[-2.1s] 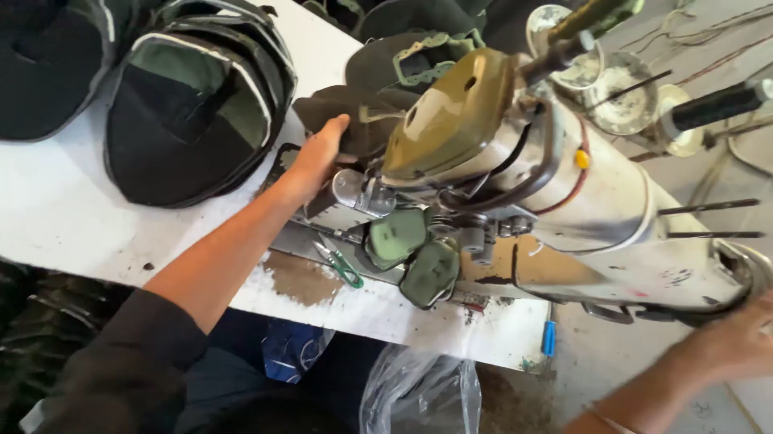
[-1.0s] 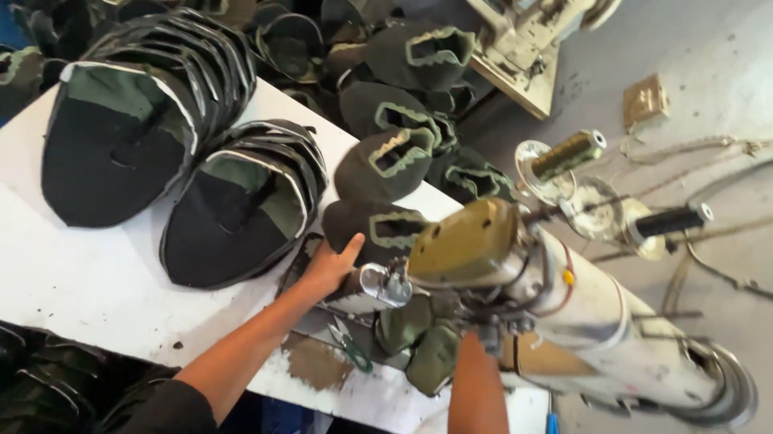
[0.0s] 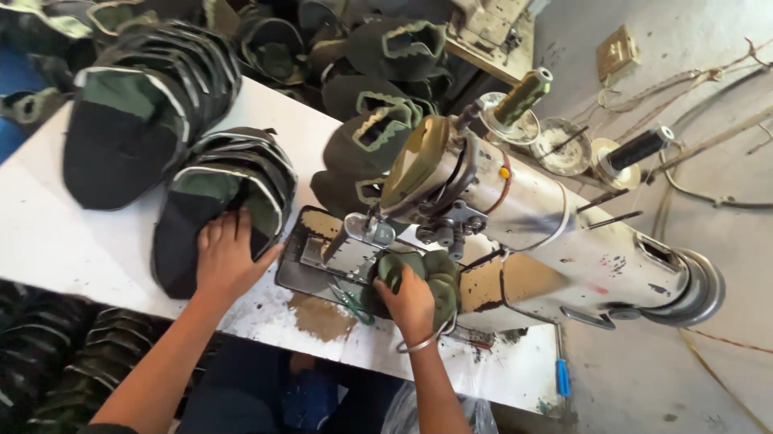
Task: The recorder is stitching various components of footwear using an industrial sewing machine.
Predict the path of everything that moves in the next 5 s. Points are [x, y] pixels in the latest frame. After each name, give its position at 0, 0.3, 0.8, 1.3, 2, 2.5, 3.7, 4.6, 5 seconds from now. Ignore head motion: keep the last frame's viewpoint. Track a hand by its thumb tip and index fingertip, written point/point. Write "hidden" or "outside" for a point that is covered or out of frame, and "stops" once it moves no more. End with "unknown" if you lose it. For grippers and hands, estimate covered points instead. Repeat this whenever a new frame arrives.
dark shoe upper with green eyelet trim: [215, 223] [226, 233] [231, 227] [232, 221] [216, 219] [326, 313] [317, 324] [361, 277] [378, 211]
black and green shoe tongue: [396, 272] [442, 286] [404, 373] [435, 341] [546, 337] [438, 357] [352, 347] [389, 314] [403, 251]
left hand: [276, 247]/[238, 208] [247, 291]/[202, 251] [221, 290]/[199, 257] [225, 281]/[198, 244] [161, 270]/[176, 257] [250, 299]/[252, 292] [290, 340]/[308, 329] [332, 298]/[339, 285] [357, 228]/[357, 215]
right hand: [378, 282]/[402, 266] [441, 296]/[446, 284] [428, 373]/[414, 361] [450, 353]/[441, 345] [549, 345]/[546, 345] [454, 369]/[450, 348] [370, 347]/[361, 334] [422, 309]/[399, 302] [440, 252]/[418, 245]

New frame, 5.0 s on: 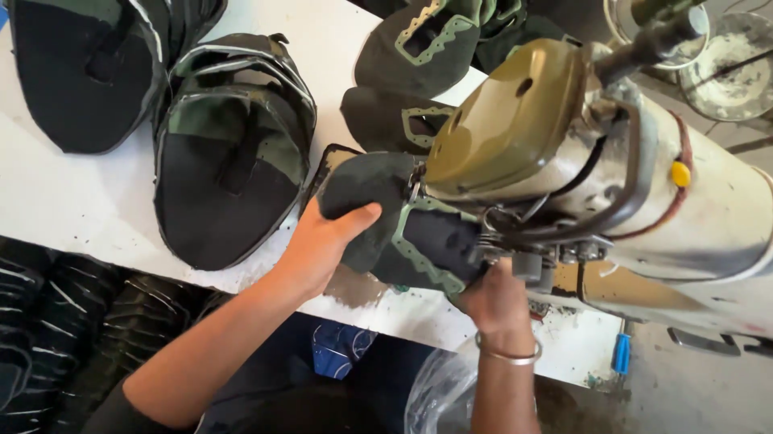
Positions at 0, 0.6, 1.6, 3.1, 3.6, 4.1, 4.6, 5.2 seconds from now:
dark shoe upper with green eyelet trim: [393, 223] [395, 205] [399, 203] [407, 191] [398, 132] [409, 95] [389, 103] [389, 103]
dark shoe upper with green eyelet trim: [230, 181] [230, 181] [230, 181] [230, 181] [230, 181] [230, 181] [230, 181] [201, 196]
black and green shoe tongue: [440, 239] [439, 221] [443, 212] [448, 197] hidden hidden hidden hidden
black and green shoe tongue: [485, 281] [485, 281] [485, 281] [485, 281] [485, 281] [485, 281] [481, 280] [493, 328]
left hand: [372, 209]/[375, 183] [379, 183]/[382, 161] [389, 223]/[388, 200] [389, 174]/[392, 163] [398, 150]/[404, 161] [386, 103]/[380, 88] [302, 238]/[287, 213] [149, 297]/[146, 270]
right hand: [494, 232]/[464, 216] [513, 211]/[477, 196] [619, 325]/[628, 336] unknown

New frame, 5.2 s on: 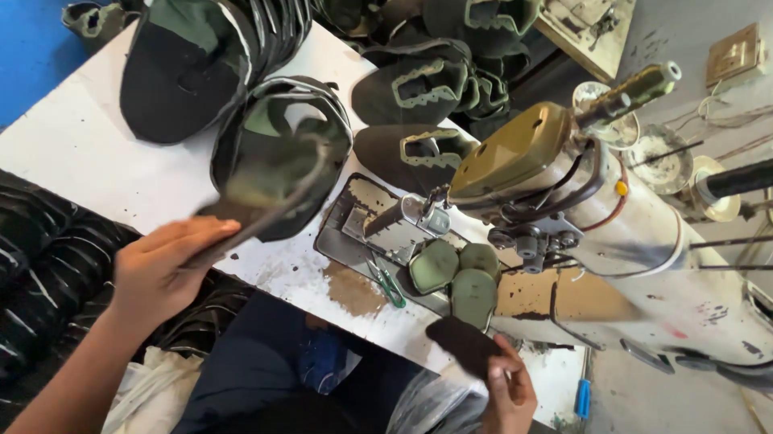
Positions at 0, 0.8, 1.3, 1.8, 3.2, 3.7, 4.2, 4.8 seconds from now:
dark shoe upper with green eyelet trim: [263, 187] [331, 315] [334, 319] [333, 321] [399, 251] [405, 221] stops
black and green shoe tongue: [466, 347] [381, 338] [376, 338] [374, 340] [437, 276] [438, 244] [443, 230] [444, 232]
left hand: [215, 251]/[224, 227] [281, 304]/[302, 294] [294, 319]/[317, 316] [298, 319]/[324, 310] [371, 243]/[384, 238] [385, 208]/[397, 206] [397, 235]/[400, 220] [398, 240]/[400, 225]
right hand: [489, 366]/[493, 356] [401, 343]/[391, 333] [397, 341]/[393, 316] [395, 335]/[382, 322] [478, 268]/[450, 263] [490, 244]/[472, 233] [549, 298]/[564, 300] [561, 327]/[585, 344]

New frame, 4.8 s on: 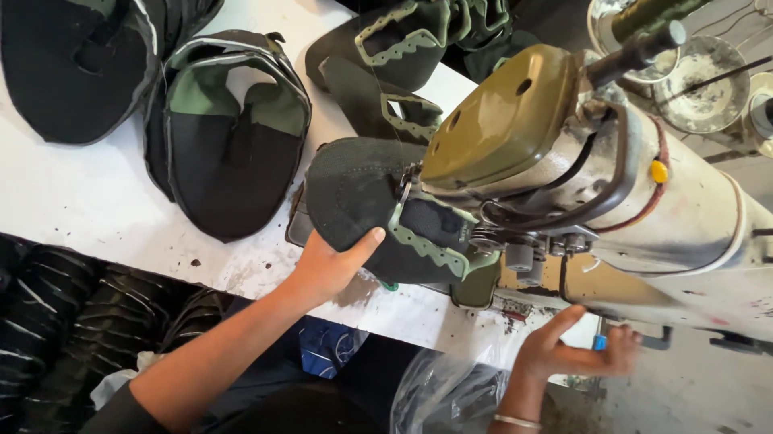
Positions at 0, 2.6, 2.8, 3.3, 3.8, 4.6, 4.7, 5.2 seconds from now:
dark shoe upper with green eyelet trim: [386, 211] [419, 95] [384, 117] [376, 120] stops
dark shoe upper with green eyelet trim: [236, 151] [236, 151] [236, 151] [218, 139] [204, 151] [323, 301] [323, 303] [331, 315]
black and green shoe tongue: [432, 221] hidden hidden hidden [398, 153] stops
black and green shoe tongue: [476, 283] [476, 283] [476, 283] [476, 273] [455, 328] [392, 333] [383, 334] [369, 340]
left hand: [378, 235]/[380, 213] [390, 82]/[375, 64] [365, 125]/[353, 99] [277, 226]/[263, 203] [130, 249]/[149, 214] [253, 313]/[265, 294] [256, 318]/[273, 289] [275, 328]/[308, 314]
right hand: [587, 309]/[617, 330] outside [713, 351]/[731, 370] [485, 269]/[497, 253] [464, 347]/[480, 322] [403, 335]/[401, 310] [396, 343]/[389, 317] [395, 346]/[383, 324]

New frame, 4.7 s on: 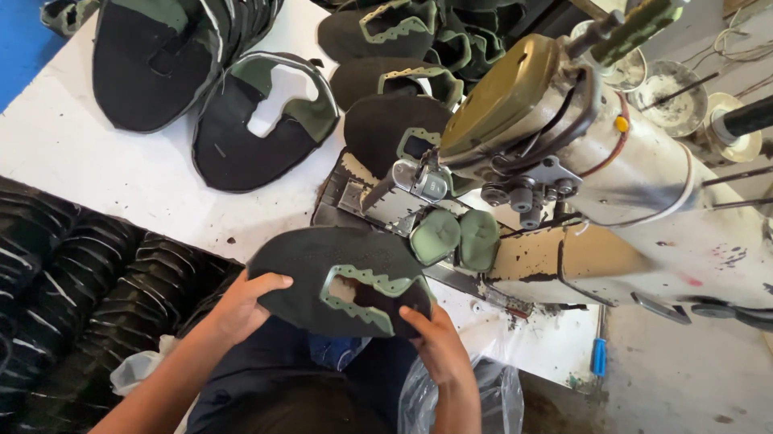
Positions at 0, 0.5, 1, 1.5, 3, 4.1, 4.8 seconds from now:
dark shoe upper with green eyelet trim: [338, 281] [346, 289] [346, 294] [356, 293] [403, 178] [411, 177] [409, 166]
black and green shoe tongue: [394, 304] [382, 306] [379, 309] [385, 311] [440, 188] [445, 186] [443, 176]
left hand: [284, 279]/[299, 259] [303, 284]/[330, 279] [306, 287]/[330, 282] [312, 279]/[333, 272] [396, 200]/[399, 187] [402, 186]/[399, 162] [401, 179]/[403, 169]
right hand: [405, 310]/[399, 291] [405, 311]/[393, 296] [400, 309]/[389, 295] [423, 300]/[398, 295] [609, 288]/[630, 291] [598, 276]/[622, 288] unknown

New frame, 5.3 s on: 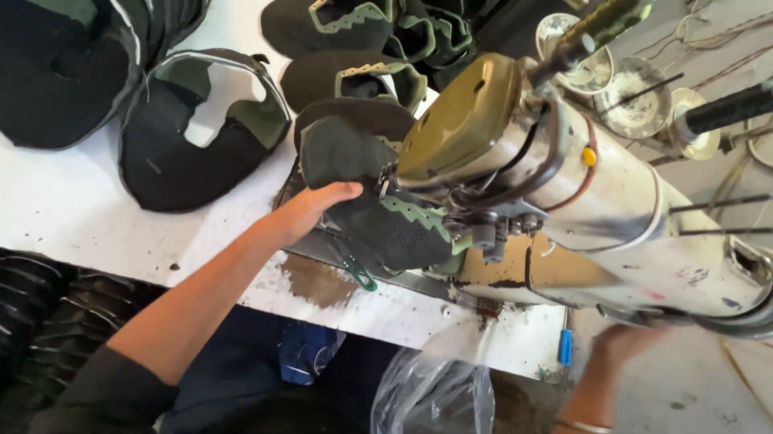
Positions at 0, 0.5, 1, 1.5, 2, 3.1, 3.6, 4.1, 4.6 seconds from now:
dark shoe upper with green eyelet trim: [374, 193] [352, 130] [400, 66] [360, 137] stops
dark shoe upper with green eyelet trim: [199, 133] [199, 133] [199, 133] [199, 133] [197, 136] [284, 305] [305, 306] [316, 320] [317, 321]
black and green shoe tongue: [440, 245] [440, 245] [440, 245] [440, 245] [449, 273] [424, 352] [363, 339] [351, 343] [348, 347]
metal sewing machine handwheel: [749, 301] [752, 304] [756, 307] [772, 297] [772, 297] hidden hidden hidden hidden
left hand: [357, 188]/[370, 188] [346, 124]/[363, 137] [379, 63]/[383, 56] [325, 169]/[290, 135] [201, 214]/[151, 170] [194, 301]/[212, 285] [238, 306]/[257, 293] [263, 319]/[293, 313] [267, 321]/[290, 312]

